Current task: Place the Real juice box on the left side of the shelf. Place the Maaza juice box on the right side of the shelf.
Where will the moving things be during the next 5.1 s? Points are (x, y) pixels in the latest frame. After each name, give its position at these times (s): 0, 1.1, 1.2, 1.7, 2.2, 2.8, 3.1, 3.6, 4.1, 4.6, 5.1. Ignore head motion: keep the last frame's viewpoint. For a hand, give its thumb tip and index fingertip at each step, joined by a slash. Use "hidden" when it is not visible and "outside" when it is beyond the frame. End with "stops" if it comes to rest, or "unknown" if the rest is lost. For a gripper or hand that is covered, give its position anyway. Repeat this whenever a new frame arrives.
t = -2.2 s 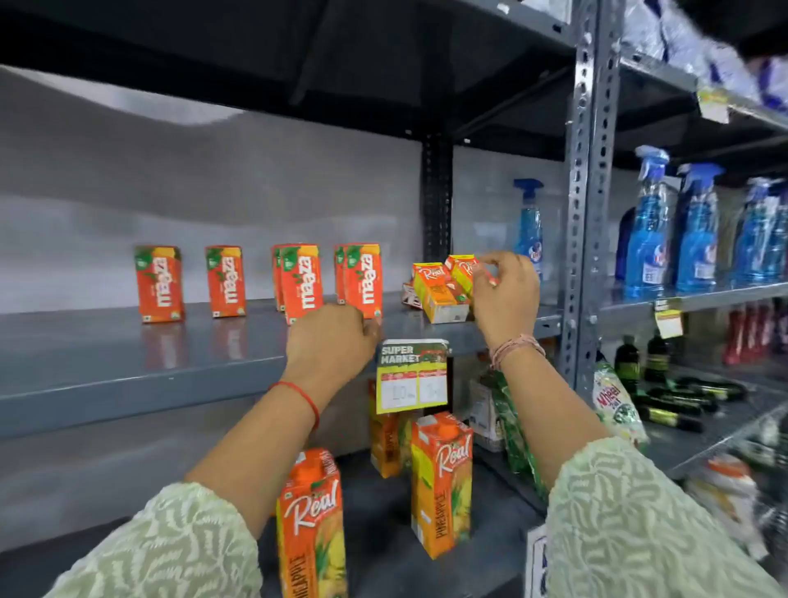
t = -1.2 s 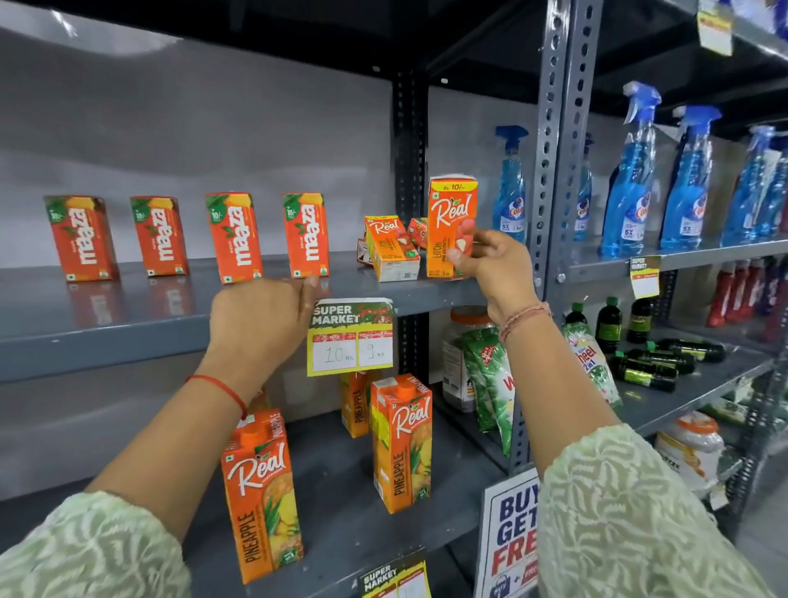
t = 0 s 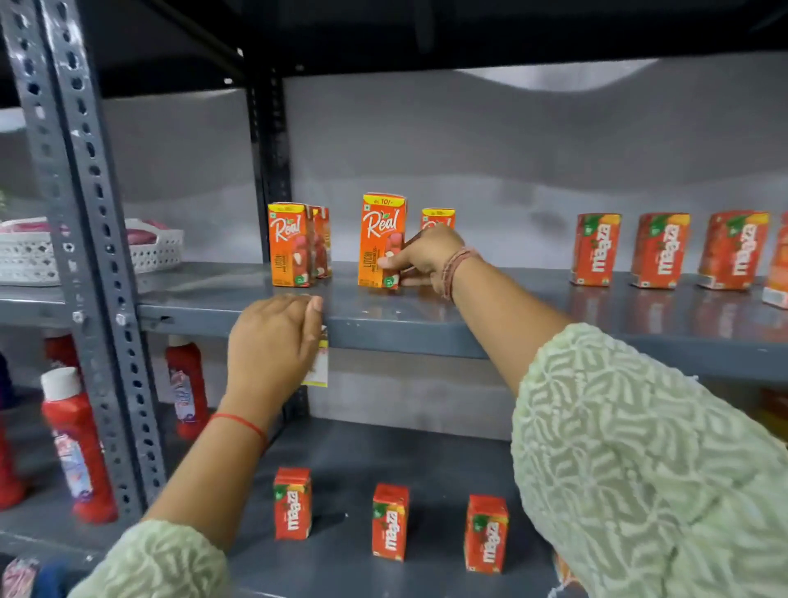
small orange Real litchi juice box: (382, 240) (338, 248) stops
small orange Real litchi juice box: outside outside outside outside outside outside (691, 222) (394, 245) (382, 248) (402, 247) (402, 247)
left hand: (311, 300)/(306, 321) (313, 297)/(313, 313) (339, 296)/(338, 317) outside/(763, 364) outside (773, 331)/(715, 353) (520, 309)/(487, 344) (372, 293)/(361, 309) (377, 291)/(367, 307) (481, 299)/(464, 332) outside
right hand: (373, 267)/(386, 255) (360, 257)/(389, 241) (416, 248)/(433, 225) outside outside outside (666, 247)/(702, 223) (382, 262)/(399, 248) (368, 261)/(391, 250) (623, 241)/(628, 225) outside

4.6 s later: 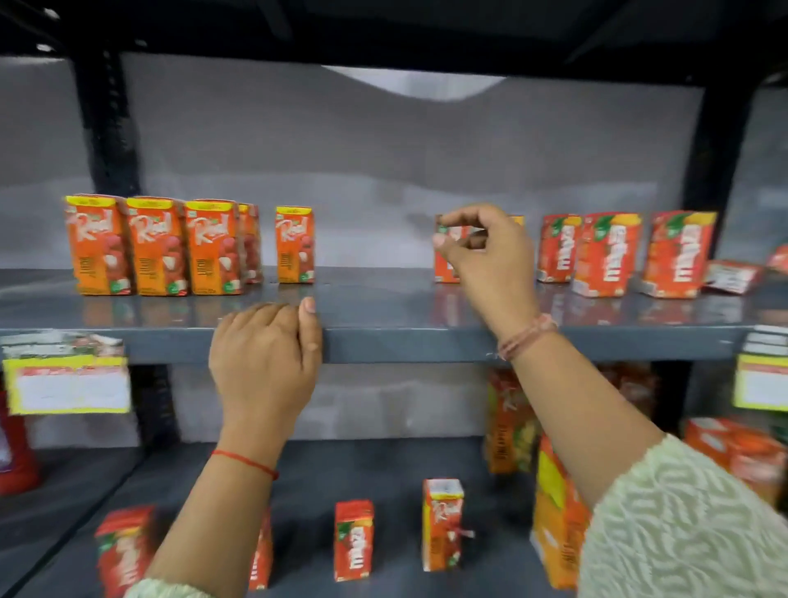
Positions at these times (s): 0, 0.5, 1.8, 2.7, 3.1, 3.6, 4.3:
small red Maaza juice box: (779, 259) (779, 259) outside (727, 241) (506, 248) (449, 255) (444, 254)
left hand: (297, 298)/(290, 335) (648, 309)/(620, 345) (676, 300)/(614, 331) (569, 311)/(535, 341) (441, 296)/(418, 339) (459, 295)/(433, 330) (465, 295)/(436, 327)
right hand: (435, 237)/(438, 222) (724, 252)/(711, 243) outside (709, 277)/(708, 259) (492, 279)/(516, 267) (434, 281)/(449, 271) (439, 287)/(448, 273)

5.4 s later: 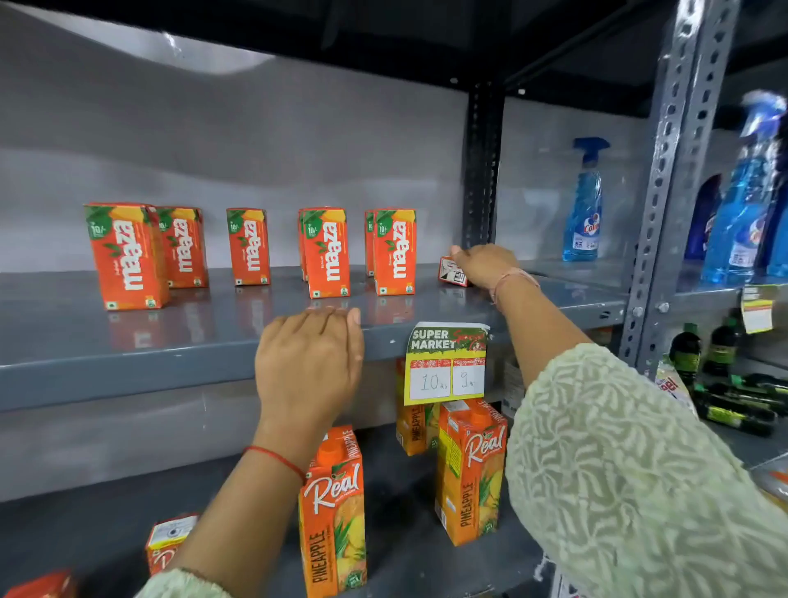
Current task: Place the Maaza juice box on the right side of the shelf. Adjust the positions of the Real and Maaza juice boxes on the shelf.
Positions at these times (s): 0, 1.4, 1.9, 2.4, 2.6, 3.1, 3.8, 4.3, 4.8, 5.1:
small red Maaza juice box: (458, 270) (298, 237) (228, 254) (223, 254) (223, 254) (212, 255) stops
left hand: (346, 311)/(332, 330) (93, 343)/(72, 358) (51, 340)/(35, 361) (55, 340)/(36, 357) (58, 340)/(34, 360) (53, 336)/(38, 360) (46, 346)/(47, 365) outside outside outside
right hand: (454, 244)/(465, 260) (289, 287)/(306, 259) (224, 285)/(247, 258) (210, 288)/(242, 260) (210, 287)/(242, 259) (199, 287)/(231, 258) (211, 288)/(244, 261) outside outside outside

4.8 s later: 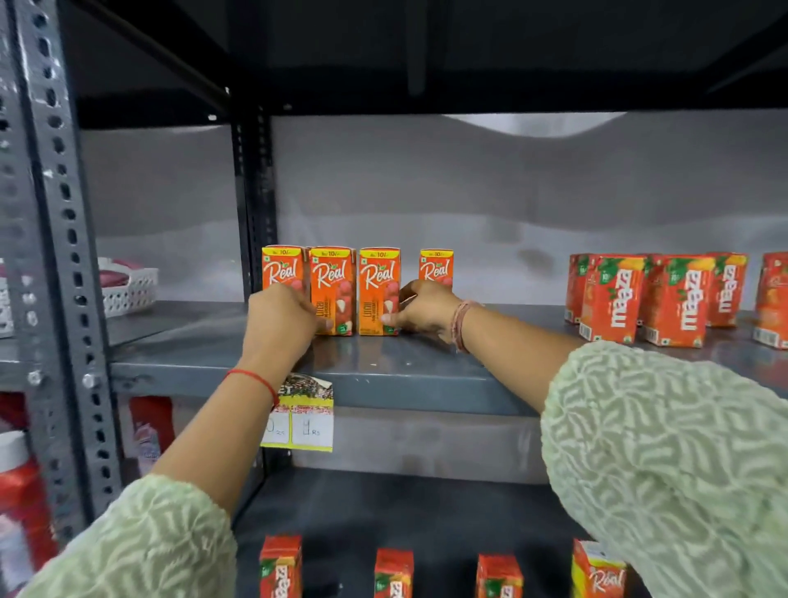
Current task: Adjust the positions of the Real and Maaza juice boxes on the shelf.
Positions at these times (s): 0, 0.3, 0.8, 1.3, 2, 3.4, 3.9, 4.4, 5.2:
small orange Real litchi juice box: (331, 291) (331, 291) (331, 291) (349, 291) (365, 292) (384, 292) stops
small orange Real litchi juice box: (378, 291) (388, 291) (430, 291) (437, 293) (439, 293) (447, 294) stops
small red Maaza juice box: (678, 300) (678, 300) (678, 300) (678, 300) (678, 300) (677, 300) (690, 302) (696, 301) (699, 298)
left hand: (330, 313)/(315, 312) (333, 315)/(312, 305) (337, 310)/(308, 303) (348, 313)/(329, 301) (369, 318)/(352, 309) (616, 343)/(571, 308) (625, 334)/(591, 308) (627, 333)/(589, 304) (625, 334)/(577, 307)
right hand: (374, 321)/(389, 305) (388, 323)/(398, 309) (422, 321)/(429, 302) (434, 322)/(439, 308) (433, 324)/(445, 310) (681, 341)/(678, 326) (718, 326)/(715, 319) (719, 317)/(721, 313) (727, 319)/(722, 316)

